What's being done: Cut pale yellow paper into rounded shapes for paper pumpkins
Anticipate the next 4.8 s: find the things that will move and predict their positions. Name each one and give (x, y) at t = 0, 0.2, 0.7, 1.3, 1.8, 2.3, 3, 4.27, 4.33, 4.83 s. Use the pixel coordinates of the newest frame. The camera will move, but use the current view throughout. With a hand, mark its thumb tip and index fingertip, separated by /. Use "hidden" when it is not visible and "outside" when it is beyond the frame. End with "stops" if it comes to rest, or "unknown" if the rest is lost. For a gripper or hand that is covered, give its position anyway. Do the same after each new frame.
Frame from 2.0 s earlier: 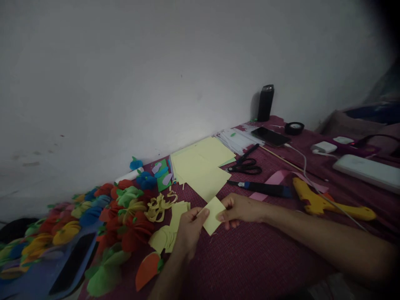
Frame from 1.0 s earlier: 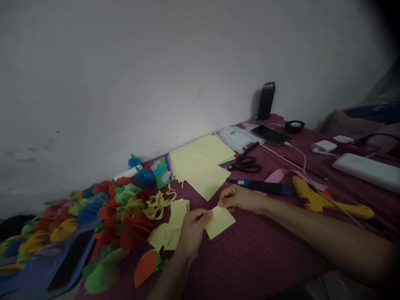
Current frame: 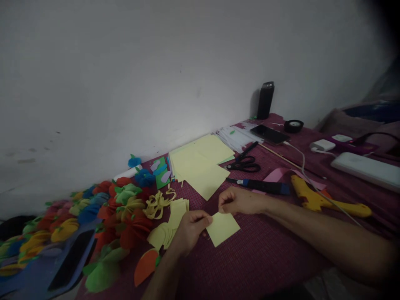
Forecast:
small pale yellow paper square: (223, 228) (210, 219) (210, 205) (209, 206) (207, 204) (202, 201) (212, 214) (177, 213) stops
left hand: (212, 217)/(215, 227) (202, 213)/(203, 220) (195, 199)/(210, 210) (216, 214)/(217, 217) (213, 210)/(218, 220) (208, 207)/(211, 211) (219, 238)/(216, 224) (177, 219)/(184, 221) (177, 221)/(186, 223) (191, 183)/(190, 179)
right hand: (221, 211)/(223, 214) (223, 197)/(225, 201) (216, 204)/(214, 206) (214, 209)/(215, 213) (215, 216)/(215, 219) (219, 196)/(219, 198) (222, 212)/(226, 217) (221, 192)/(219, 193) (221, 194)/(219, 194) (224, 199)/(217, 197)

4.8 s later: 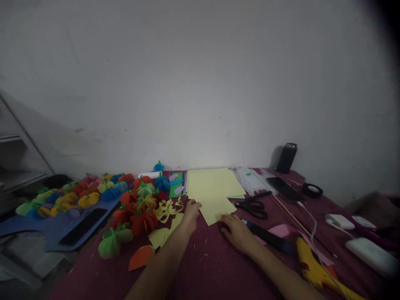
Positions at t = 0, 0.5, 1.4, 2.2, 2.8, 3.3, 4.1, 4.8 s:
large pale yellow paper sheet: (212, 207) (212, 205) (214, 237) (213, 240) (213, 248) (217, 249) stops
right hand: (224, 229)/(219, 225) (226, 221)/(223, 212) (227, 216)/(221, 223) (228, 218)/(224, 218) (231, 233)/(224, 231) (237, 234)/(227, 234) (236, 231)/(228, 235) (234, 229)/(228, 235)

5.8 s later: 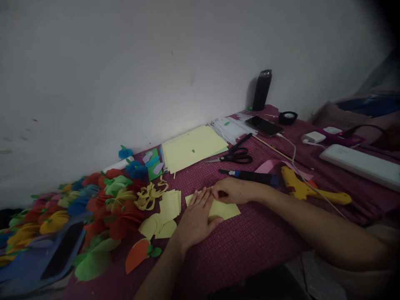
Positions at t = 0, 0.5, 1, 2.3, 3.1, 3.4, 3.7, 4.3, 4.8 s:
large pale yellow paper sheet: (214, 207) (211, 208) (215, 206) (212, 205) (207, 205) (210, 209) (212, 210) (235, 162) (232, 187)
left hand: (223, 219)/(218, 195) (196, 210)/(197, 191) (212, 214)/(215, 196) (217, 217)/(206, 195) (217, 217)/(210, 193) (215, 220)/(196, 197) (231, 240)/(213, 211) (238, 251)/(228, 209) (199, 189)/(211, 186)
right hand: (222, 200)/(217, 201) (221, 201)/(220, 202) (222, 202)/(223, 208) (218, 213)/(213, 193) (209, 217)/(204, 193) (221, 210)/(216, 189) (215, 200)/(208, 184) (250, 161)/(244, 159) (251, 194)/(246, 188)

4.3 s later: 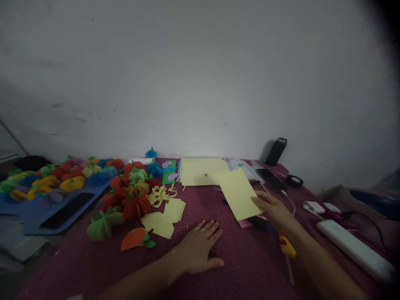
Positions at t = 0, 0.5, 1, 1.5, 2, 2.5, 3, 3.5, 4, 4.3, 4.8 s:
large pale yellow paper sheet: (241, 194) (233, 212) (200, 242) (199, 251) (199, 255) (199, 255) (202, 259) (203, 257) (200, 258) (197, 248) (201, 253)
left hand: (223, 267)/(224, 231) (208, 202)/(215, 206) (194, 219)/(191, 200) (216, 227)/(218, 218) (214, 229)/(218, 224) (213, 230)/(219, 221) (217, 227)/(215, 213) (212, 227)/(211, 225) (211, 223)/(207, 226) (208, 214)/(203, 219) (217, 220)/(211, 224)
right hand: (253, 198)/(248, 195) (247, 223)/(244, 219) (211, 258)/(211, 261) (217, 271)/(212, 269) (218, 272)/(213, 273) (217, 273)/(212, 276) (224, 273)/(219, 279) (220, 243)/(218, 241) (211, 241)/(217, 257) (219, 262)/(221, 279) (223, 289)/outside

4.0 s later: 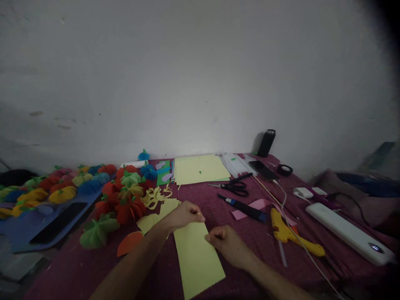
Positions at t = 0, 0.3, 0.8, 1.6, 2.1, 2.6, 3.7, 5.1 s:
large pale yellow paper sheet: (197, 254) (193, 244) (198, 249) (200, 248) (200, 251) (200, 249) (201, 244) (201, 244)
black and blue utility knife: (244, 208) (244, 208) (244, 208) (244, 208) (244, 208) (244, 208) (240, 211) (239, 260)
left hand: (206, 219)/(203, 223) (202, 211)/(198, 216) (212, 215)/(207, 220) (215, 219)/(220, 207) (213, 236)/(217, 218) (218, 227)/(211, 207) (195, 278)/(206, 249) (177, 273)/(197, 258)
right hand: (207, 236)/(214, 251) (216, 255)/(219, 271) (220, 281)/(226, 299) (220, 253)/(209, 241) (227, 278)/(215, 250) outside/(220, 290) (242, 217)/(238, 204) (249, 276)/(236, 251)

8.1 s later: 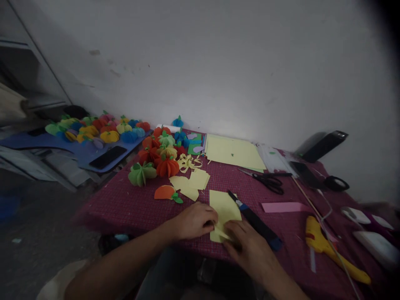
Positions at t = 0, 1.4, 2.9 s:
black and blue utility knife: (256, 223) (269, 276) (277, 279)
left hand: (214, 229)/(219, 226) (229, 235)/(229, 238) (246, 245)/(251, 221)
right hand: (230, 239)/(224, 229) outside/(262, 269) outside/(268, 267)

